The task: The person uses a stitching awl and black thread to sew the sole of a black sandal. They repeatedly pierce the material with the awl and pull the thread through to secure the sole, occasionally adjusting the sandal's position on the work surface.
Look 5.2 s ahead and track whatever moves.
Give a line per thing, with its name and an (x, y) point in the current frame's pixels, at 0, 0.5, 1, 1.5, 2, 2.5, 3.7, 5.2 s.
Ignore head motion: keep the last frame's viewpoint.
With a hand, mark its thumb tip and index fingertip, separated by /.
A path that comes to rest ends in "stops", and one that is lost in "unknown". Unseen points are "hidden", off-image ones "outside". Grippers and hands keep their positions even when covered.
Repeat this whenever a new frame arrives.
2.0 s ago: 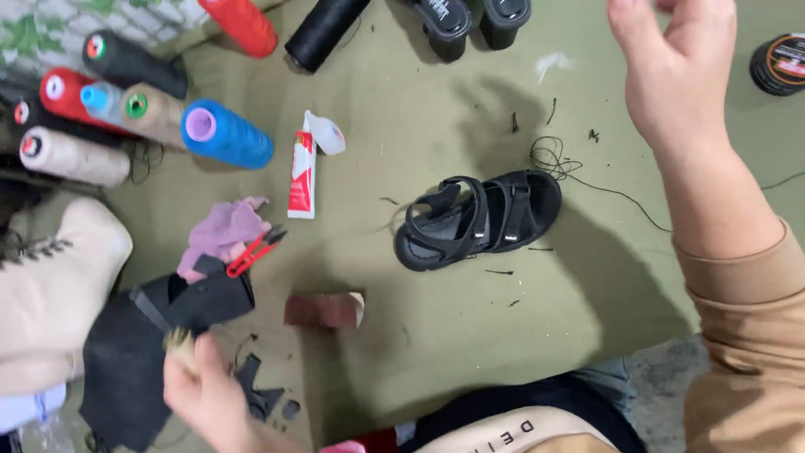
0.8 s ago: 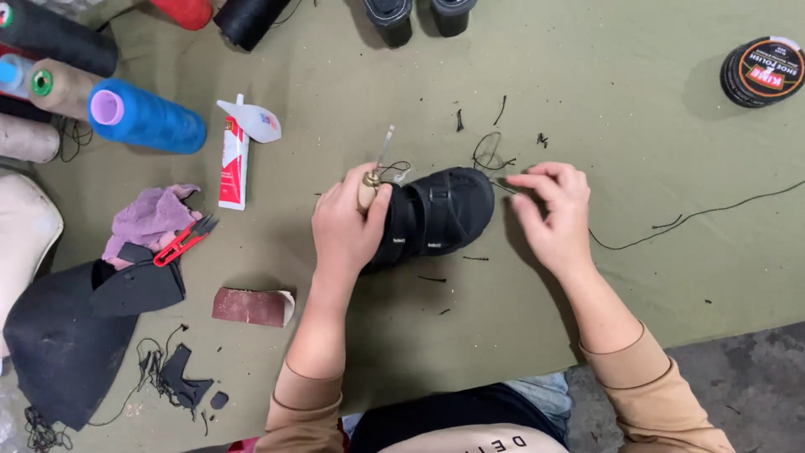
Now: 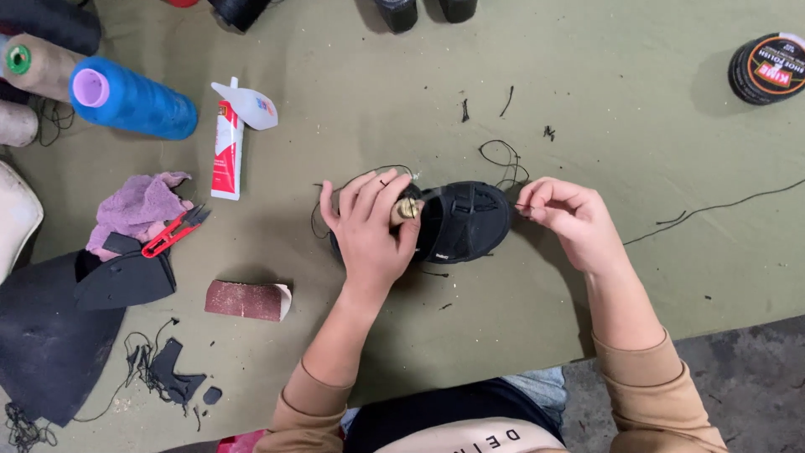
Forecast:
wooden-handled stitching awl: (406, 209) (411, 202) (409, 196) (401, 190) (389, 186) (385, 179) (305, 213) (291, 207)
long black sewing thread: (518, 201) (522, 210) (534, 214) (542, 224) (580, 241) (586, 246) (539, 250) (668, 372)
left hand: (417, 201)/(409, 179) (426, 201)/(415, 183) (423, 199)/(412, 182) (417, 198)/(403, 185) (402, 191)/(385, 197) (393, 187)/(378, 214) (299, 220)/(278, 209) (490, 278)/(437, 231)
right hand: (532, 213)/(533, 220) (545, 220)/(544, 226) (535, 236)/(541, 220) (562, 244)/(562, 254) (604, 267)/(618, 274) (617, 260)/(632, 276) (533, 259)/(531, 242) (721, 420)/(698, 406)

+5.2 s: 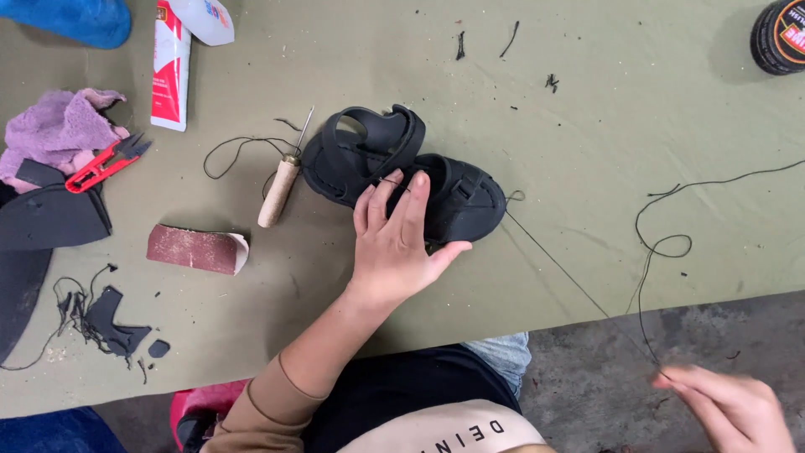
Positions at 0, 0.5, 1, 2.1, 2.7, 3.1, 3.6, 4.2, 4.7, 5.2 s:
black strap sandal: (405, 179) (410, 172) (419, 174) (414, 157) (411, 174) (354, 205) (361, 194) (376, 171) (376, 171) (391, 159)
long black sewing thread: (635, 342) (597, 326) (556, 308) (488, 271) (485, 294) (450, 273) (481, 260) (604, 198) (603, 200) (582, 250)
left hand: (472, 239)/(419, 181) (475, 234)/(427, 173) (445, 238)/(436, 184) (415, 164)/(411, 188) (362, 133)/(370, 158) (256, 142)/(268, 168) (288, 130)/(296, 153) (364, 97)/(372, 115) (103, 14)/(101, 33) (207, 146)/(192, 92)

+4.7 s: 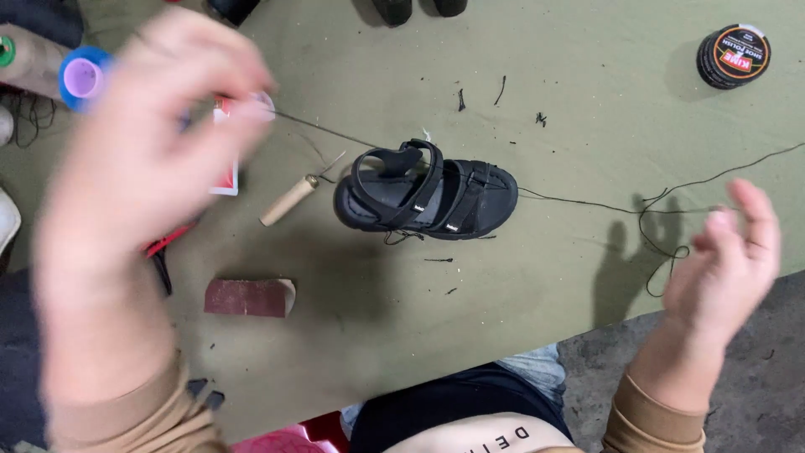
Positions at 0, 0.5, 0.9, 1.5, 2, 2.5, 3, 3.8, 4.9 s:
black strap sandal: (425, 196) (438, 185) (445, 177) (450, 171) (448, 160) (447, 162) (453, 165) stops
wooden-handled stitching awl: (298, 193) (298, 193) (313, 203) (410, 200) (479, 167) (490, 161) (509, 157) stops
long black sewing thread: (610, 208) (599, 252) stops
left hand: (257, 101)/(252, 114) (281, 196)/(262, 156) (310, 228)/(305, 206) (392, 227)/(405, 196) (462, 187)/(470, 158) (465, 184)/(478, 158) (491, 180)/(497, 153) (481, 186)/(490, 160) (480, 187)/(494, 159)
right hand: (710, 222)/(745, 190) (516, 206)/(530, 176) (502, 197)/(509, 171) (530, 200)/(533, 194) (502, 186)/(518, 183) (505, 186)/(519, 183) (507, 185)/(520, 183) stops

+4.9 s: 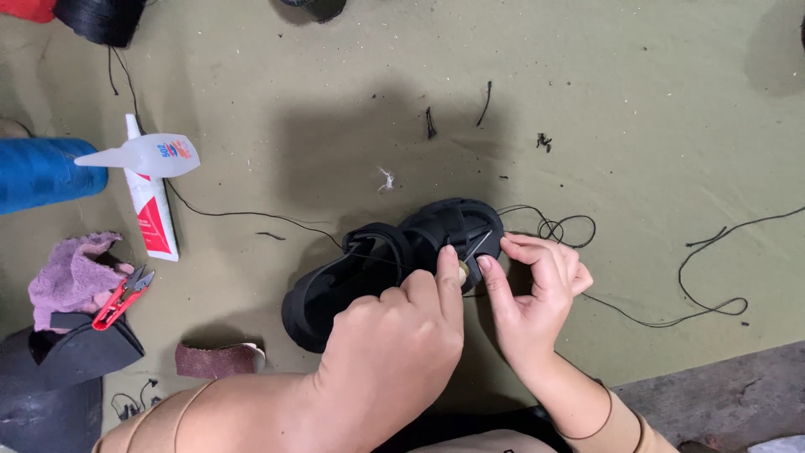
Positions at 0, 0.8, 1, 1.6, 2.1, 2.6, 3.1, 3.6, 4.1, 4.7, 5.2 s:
black strap sandal: (394, 264) (405, 257) (405, 253) (413, 254) (406, 270) (403, 269) (408, 266) (410, 261) (408, 250) (411, 250) (416, 255)
wooden-handled stitching awl: (460, 269) (461, 267) (465, 263) (455, 275) (448, 286) (437, 284) (452, 282) (455, 271) (473, 254) stops
left hand: (426, 302)/(448, 253) (453, 280)/(425, 303) (465, 271)/(431, 299) (451, 294)/(420, 311) (434, 299)/(404, 301) (435, 304)/(404, 312) (449, 287)/(415, 311) (453, 274)/(418, 307) (472, 260)/(440, 292) (460, 268)/(444, 285) (480, 260)/(441, 273)

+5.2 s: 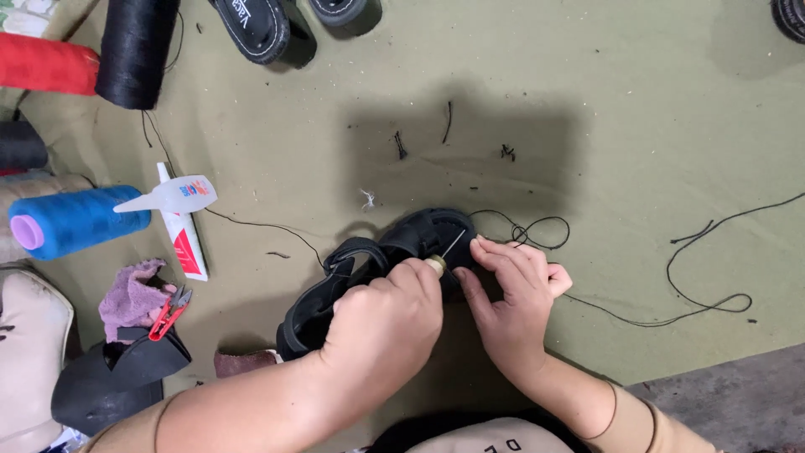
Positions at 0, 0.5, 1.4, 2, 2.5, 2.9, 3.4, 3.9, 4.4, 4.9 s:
black strap sandal: (380, 267) (376, 267) (387, 302) (383, 297) (384, 290) (390, 290) (396, 270) (398, 260) stops
wooden-handled stitching awl: (435, 264) (398, 282) (394, 334) (402, 320) (405, 294) (417, 296) (439, 272) (441, 268) (439, 268) (426, 266)
left hand: (436, 269)/(402, 282) (388, 307)/(378, 288) (379, 361)/(358, 356) (371, 333)/(364, 321) (390, 312)/(376, 310) (398, 308)/(386, 300) (422, 279)/(406, 290) (438, 282)/(413, 288) (437, 279)/(408, 275) (424, 282)/(399, 283)
right hand: (462, 263)/(471, 250) (448, 275)/(463, 259) (431, 303)/(430, 281) (447, 305)/(463, 282) (436, 351)/(459, 291) (452, 358)/(473, 288) (471, 354)/(480, 273) (466, 358)/(473, 275) (466, 362)/(469, 283) (478, 354)/(468, 286)

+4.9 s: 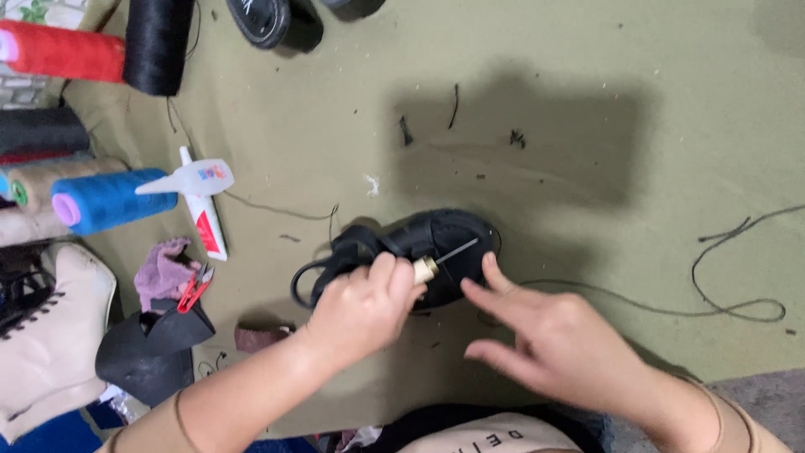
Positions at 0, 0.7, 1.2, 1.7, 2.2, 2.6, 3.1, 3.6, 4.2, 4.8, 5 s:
black strap sandal: (396, 258) (398, 287) (411, 261) (405, 255) (401, 253) (402, 252) (402, 250) (320, 287) (271, 318) (307, 316) (337, 312)
wooden-handled stitching awl: (424, 268) (404, 306) (438, 276) (448, 276) (452, 271) (457, 268) (457, 266) (333, 315) (258, 365) (334, 338) (366, 335)
long black sewing thread: (635, 303) (635, 303) (635, 303) (635, 303) (635, 303) (635, 303) (635, 303) (635, 303) (635, 303) (619, 122) (632, 106)
left hand: (421, 284)/(395, 283) (399, 334)/(379, 298) (428, 295)/(406, 288) (446, 287)/(418, 299) (448, 280)/(420, 302) (456, 283)/(426, 285) (452, 271)/(426, 295) (341, 339)/(326, 324) (268, 378)/(263, 376) (338, 351)/(324, 345) (367, 346)/(348, 342)
right hand: (470, 361)/(464, 290) (423, 297)/(422, 281) (445, 276)/(445, 286) (453, 281)/(468, 295) (446, 274)/(448, 281) (450, 274)/(450, 277) (446, 275)/(443, 276) (350, 329)/(353, 260) (359, 291)/(334, 243) (586, 225)/(562, 255) (660, 179)/(613, 217)

